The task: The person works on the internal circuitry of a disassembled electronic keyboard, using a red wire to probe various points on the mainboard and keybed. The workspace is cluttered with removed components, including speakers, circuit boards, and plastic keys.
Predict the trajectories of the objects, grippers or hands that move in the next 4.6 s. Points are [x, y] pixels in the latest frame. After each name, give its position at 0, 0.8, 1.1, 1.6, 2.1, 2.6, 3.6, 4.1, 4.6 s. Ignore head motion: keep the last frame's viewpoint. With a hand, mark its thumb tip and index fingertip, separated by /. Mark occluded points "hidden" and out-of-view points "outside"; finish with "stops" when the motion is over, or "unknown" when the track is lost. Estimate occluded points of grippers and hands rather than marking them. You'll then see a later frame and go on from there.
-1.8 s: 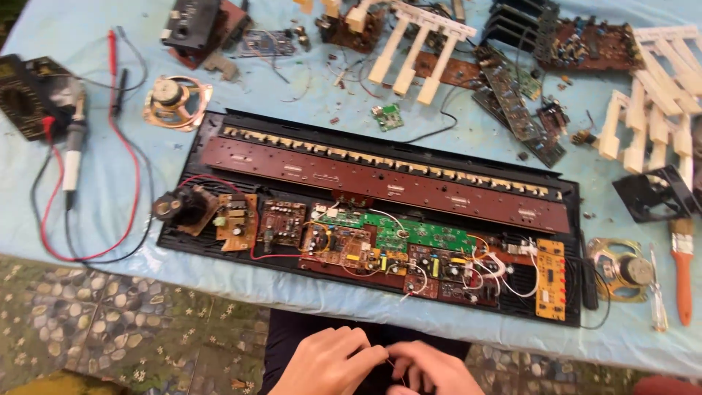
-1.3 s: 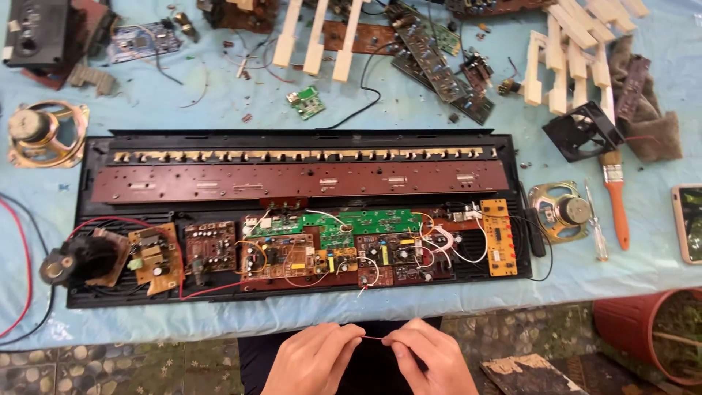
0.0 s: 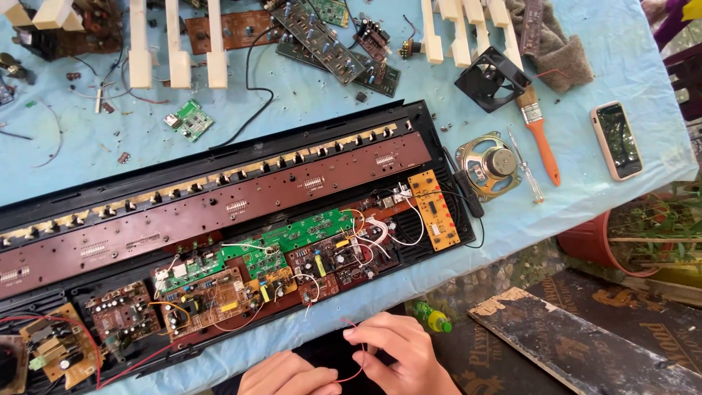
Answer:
short thin red wire: [360, 370] [356, 368] [348, 374] [346, 379] [359, 363] outside [308, 369] [312, 370] [301, 360]
left hand: [344, 375]/[337, 370] [328, 361]/[327, 359] [330, 362]/[326, 356] [335, 384]/[326, 358] [325, 378]/[337, 361] [303, 380]/[311, 371] [282, 370]/[287, 365] [286, 359]/[305, 351] [284, 364]/[292, 352]
right hand: [357, 353]/[348, 335] [377, 349]/[370, 336] [370, 342]/[370, 331] [373, 346]/[357, 333] [340, 368]/[348, 320] [343, 369]/[337, 358] [324, 365]/[323, 358] [327, 369]/[324, 350] [306, 353]/[309, 352]

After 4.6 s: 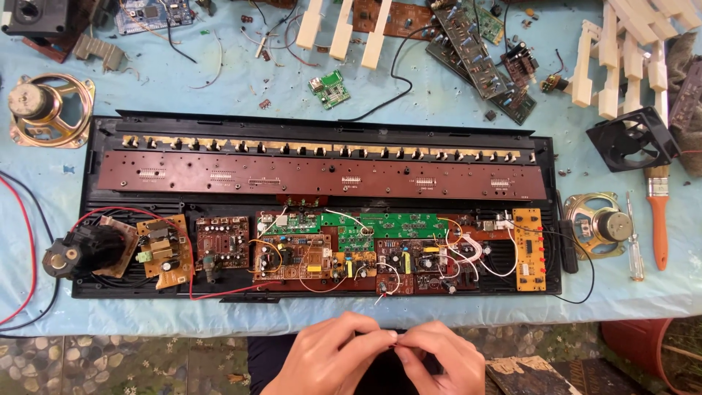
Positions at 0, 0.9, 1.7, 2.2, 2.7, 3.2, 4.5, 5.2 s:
short thin red wire: [394, 346] [419, 187] [396, 167] [398, 166] [389, 169] hidden hidden hidden
left hand: [378, 343]/[391, 335] [364, 346]/[362, 342] [363, 341]/[359, 333] [363, 338]/[358, 333] [366, 336]/[356, 335] stops
right hand: [398, 342]/[397, 341] [430, 199]/[430, 194] [407, 168]/[409, 174] [410, 168]/[415, 175] [399, 173]/[391, 166] [389, 170]/[395, 172] [387, 169]/[397, 173] [384, 171]/[399, 179]

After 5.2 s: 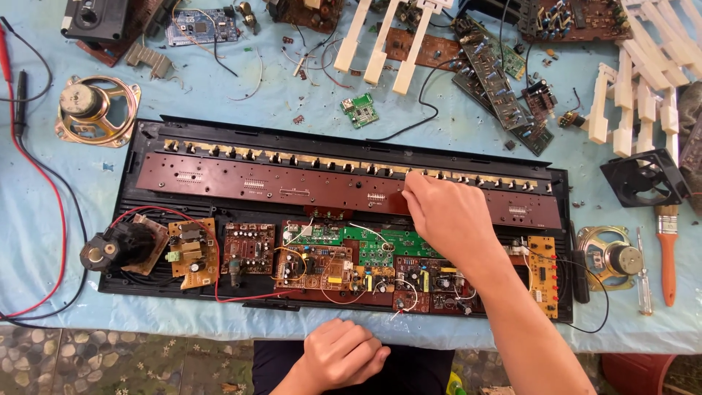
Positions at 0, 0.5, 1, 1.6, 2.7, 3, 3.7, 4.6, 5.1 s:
right hand: [408, 191]/[422, 200] [413, 206]/[410, 182] [436, 229]/[414, 222] [430, 231]/[418, 215] [423, 239]/[421, 231] [419, 236]/[421, 231] [419, 236]/[424, 235] [416, 239]/[426, 244] [413, 237]/[422, 240]

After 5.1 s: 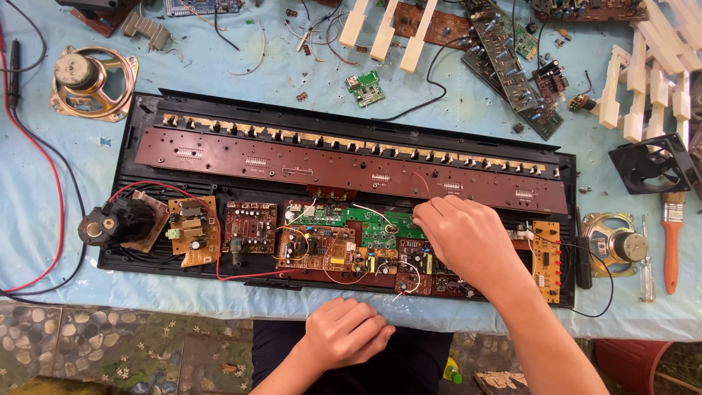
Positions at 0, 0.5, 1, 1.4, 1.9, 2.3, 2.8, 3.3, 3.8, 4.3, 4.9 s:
left hand: [393, 325]/[377, 325] [392, 326]/[376, 324] [391, 325]/[377, 323] [392, 325]/[376, 324] [391, 328]/[376, 326] [405, 287]/[405, 282] [405, 233]/[398, 222] [397, 220]/[397, 224] stops

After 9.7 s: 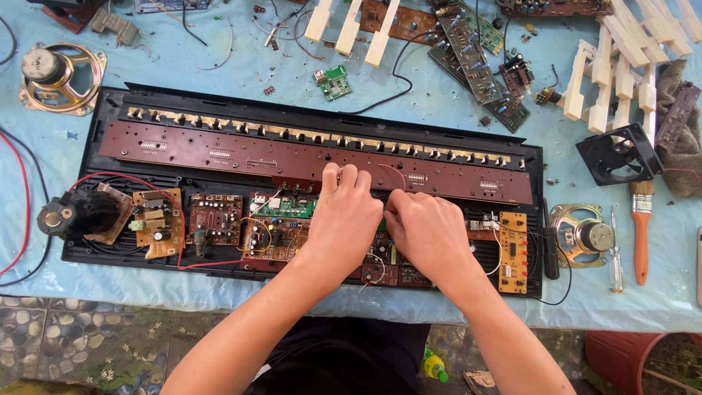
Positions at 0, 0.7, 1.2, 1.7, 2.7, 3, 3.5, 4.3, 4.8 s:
left hand: [360, 214]/[359, 219] [363, 211]/[366, 206] stops

